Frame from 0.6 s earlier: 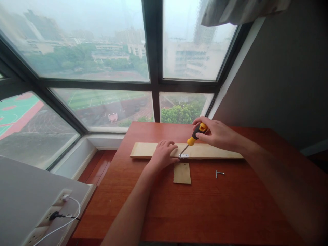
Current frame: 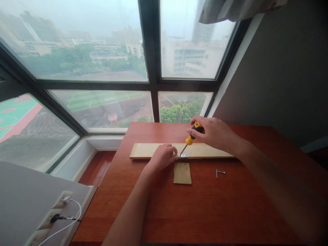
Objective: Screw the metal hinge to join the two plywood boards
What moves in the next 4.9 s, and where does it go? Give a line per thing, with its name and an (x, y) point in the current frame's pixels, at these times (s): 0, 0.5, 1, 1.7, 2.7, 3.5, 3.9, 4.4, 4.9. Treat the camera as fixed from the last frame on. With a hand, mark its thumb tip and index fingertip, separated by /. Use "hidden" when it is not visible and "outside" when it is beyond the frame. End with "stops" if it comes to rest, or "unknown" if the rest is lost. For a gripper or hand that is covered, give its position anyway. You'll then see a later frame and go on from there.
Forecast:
right hand: (191, 131)/(192, 127) (190, 129)/(194, 128) (187, 130)/(190, 130) (189, 134)/(183, 127) (188, 138)/(181, 126) (187, 129)/(187, 128) (186, 132)/(189, 130) (191, 137)/(186, 124) (186, 134)/(187, 127)

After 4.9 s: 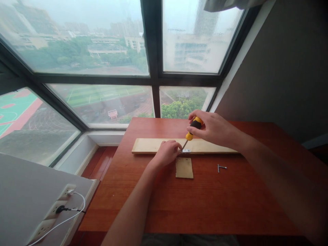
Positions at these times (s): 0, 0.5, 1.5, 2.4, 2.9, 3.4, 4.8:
right hand: (189, 129)/(190, 122) (192, 126)/(194, 124) (195, 127)/(193, 121) (195, 124)/(195, 121) (195, 127)/(192, 123) (197, 129)/(191, 122) (199, 127)/(194, 119)

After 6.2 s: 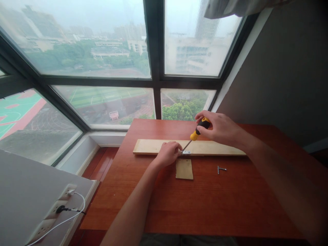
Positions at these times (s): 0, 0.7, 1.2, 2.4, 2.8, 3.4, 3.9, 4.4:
right hand: (199, 128)/(196, 121) (196, 128)/(194, 121) (200, 131)/(194, 123) (195, 124)/(196, 120) (194, 126)/(192, 118) (196, 127)/(192, 121) (195, 129)/(189, 122) (195, 130)/(188, 120)

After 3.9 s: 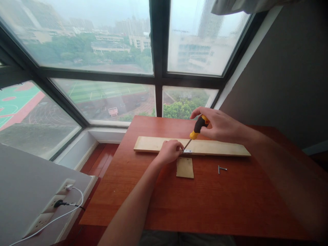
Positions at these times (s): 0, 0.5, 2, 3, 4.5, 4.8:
yellow and black screwdriver: (194, 135) (194, 134) (193, 134) (192, 132) (193, 128) (202, 128)
right hand: (198, 127)/(192, 120) (199, 128)/(192, 118) (196, 127)/(189, 118) (191, 124)/(190, 117) (199, 120)/(193, 116) (212, 119)/(208, 116)

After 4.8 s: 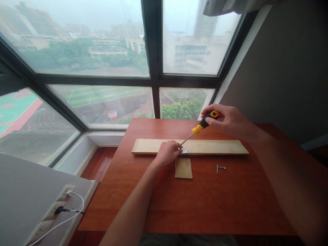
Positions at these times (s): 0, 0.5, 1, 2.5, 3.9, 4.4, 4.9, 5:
yellow and black screwdriver: (198, 128) (221, 139) (223, 144) (223, 145) (214, 140) (212, 141) (202, 139) (199, 139)
silver screw: (180, 147) (180, 147) hidden hidden (216, 171) stops
left hand: (181, 150)/(182, 151) (180, 148)/(181, 149) (201, 163)/(202, 163) (221, 187)/(218, 187) (181, 156)/(182, 145) stops
right hand: (207, 119)/(203, 116) (236, 134)/(236, 133) (238, 148)/(236, 147) (239, 147)/(236, 148) (228, 130)/(227, 133) (223, 130)/(223, 133) (202, 128)/(209, 130) (197, 128)/(206, 130)

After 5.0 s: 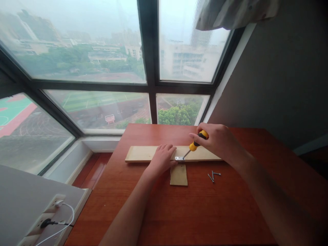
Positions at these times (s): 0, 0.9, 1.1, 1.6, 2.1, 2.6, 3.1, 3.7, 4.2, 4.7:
right hand: (191, 135)/(200, 136) (186, 128)/(191, 127) (193, 134)/(187, 127) (191, 134)/(185, 127) (191, 133)/(188, 126) (191, 133)/(189, 128) (190, 134)/(188, 129) (187, 130)/(191, 129) (191, 133)/(187, 126) (192, 135)/(187, 128)

